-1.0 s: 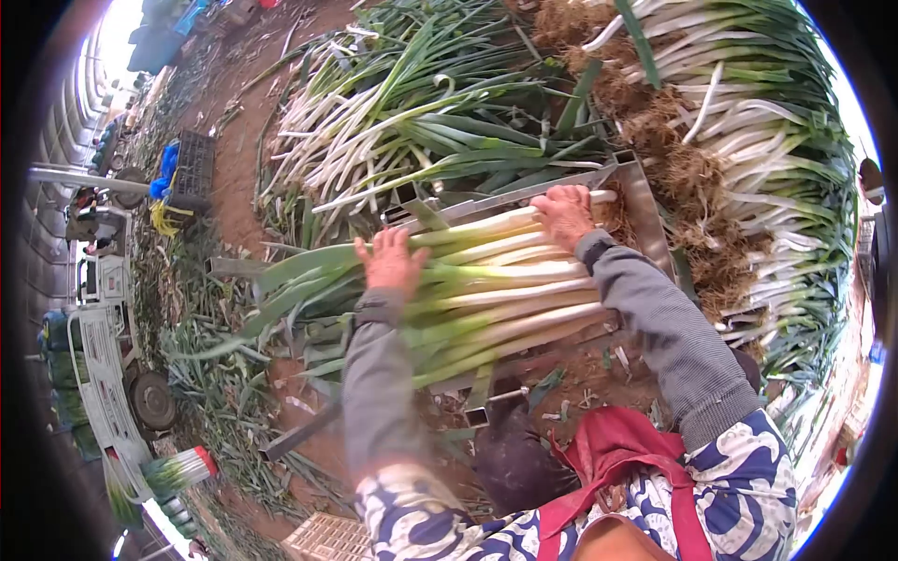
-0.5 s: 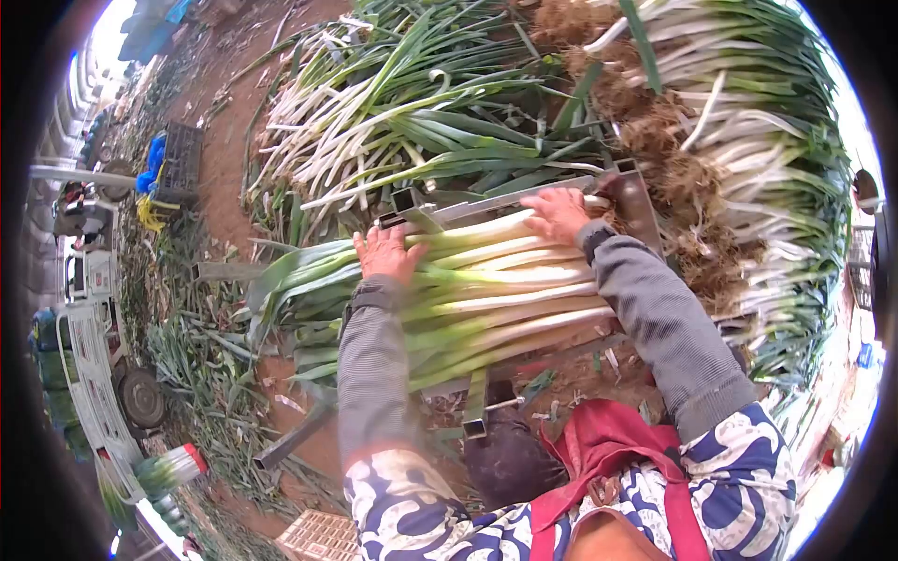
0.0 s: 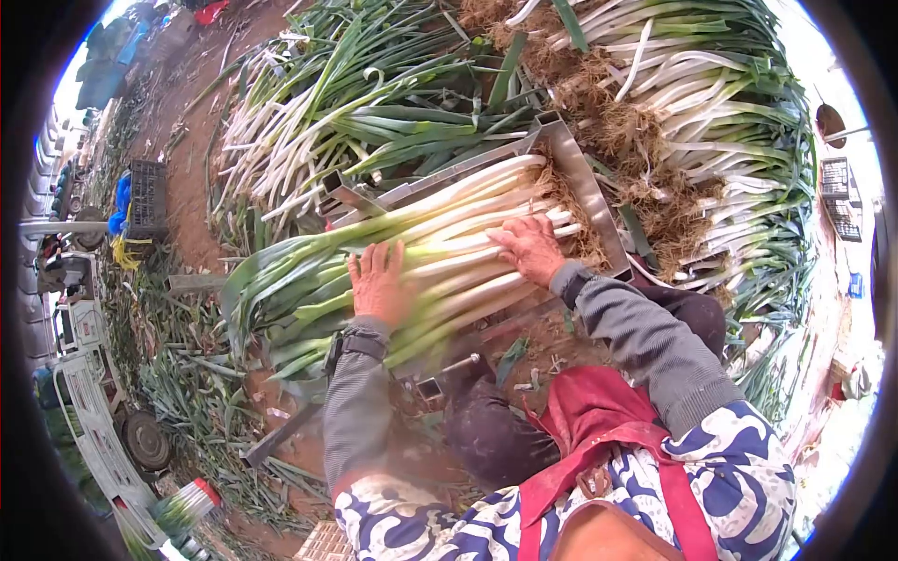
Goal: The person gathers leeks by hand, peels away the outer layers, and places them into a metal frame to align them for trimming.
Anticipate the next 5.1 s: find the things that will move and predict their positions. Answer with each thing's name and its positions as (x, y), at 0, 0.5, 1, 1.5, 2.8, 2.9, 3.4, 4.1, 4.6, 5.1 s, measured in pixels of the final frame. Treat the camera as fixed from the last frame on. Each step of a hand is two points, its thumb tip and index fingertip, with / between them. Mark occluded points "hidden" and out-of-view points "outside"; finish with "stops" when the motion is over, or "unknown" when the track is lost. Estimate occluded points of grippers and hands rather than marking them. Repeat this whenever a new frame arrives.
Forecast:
bunch of unpeeled leeks with roots: hidden (730, 120) (720, 110) (738, 112) (830, 322) (832, 330) (825, 333) (840, 378) (832, 438) (782, 329)
strip of leek outer skin: hidden hidden hidden hidden hidden hidden hidden (747, 398) (701, 528) outside
left hand: (417, 288)/(397, 242) (438, 278)/(397, 244) (430, 279)/(394, 244) (430, 283)/(393, 246) (782, 365)/(760, 344) (775, 357)/(758, 345) (762, 318)/(755, 316) (776, 371)/(779, 342) (744, 511)/(757, 442) outside
right hand: (502, 257)/(490, 235) (548, 186)/(540, 145) (690, 118)/(695, 130) (708, 116)/(715, 131) (768, 274)/(755, 272) (781, 288)/(769, 283) (773, 297)/(766, 293) (799, 325)/(787, 328) (779, 318)/(771, 311) (745, 279)/(737, 273)

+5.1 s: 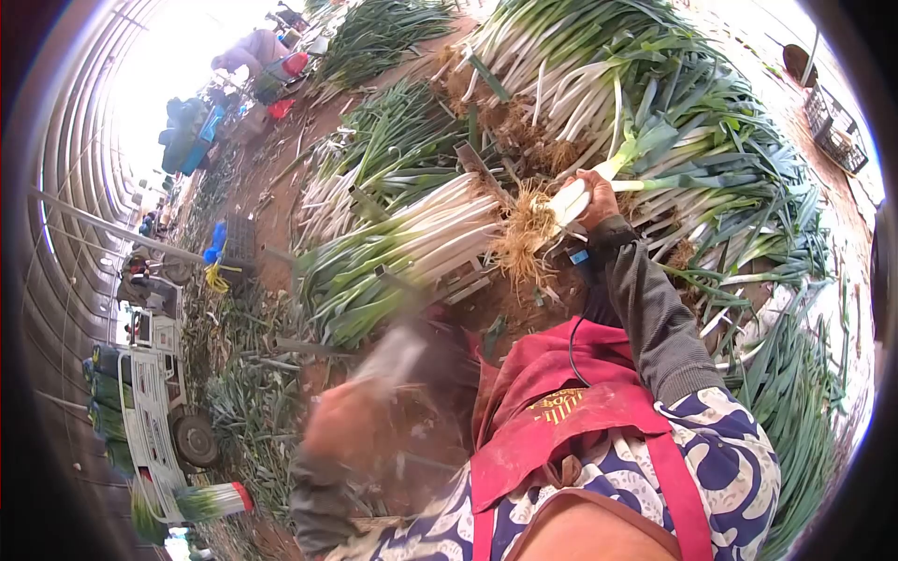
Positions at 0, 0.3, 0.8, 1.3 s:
bunch of unpeeled leeks with roots: (600, 174) (593, 186) (594, 200) (593, 212)
left hand: (364, 391)/(377, 395) (337, 353)/(334, 336) (552, 255)/(538, 261) (562, 300)/(538, 279)
right hand: (580, 171)/(577, 173) (561, 195)/(565, 195) (574, 210)/(567, 212) (567, 230)/(560, 229)

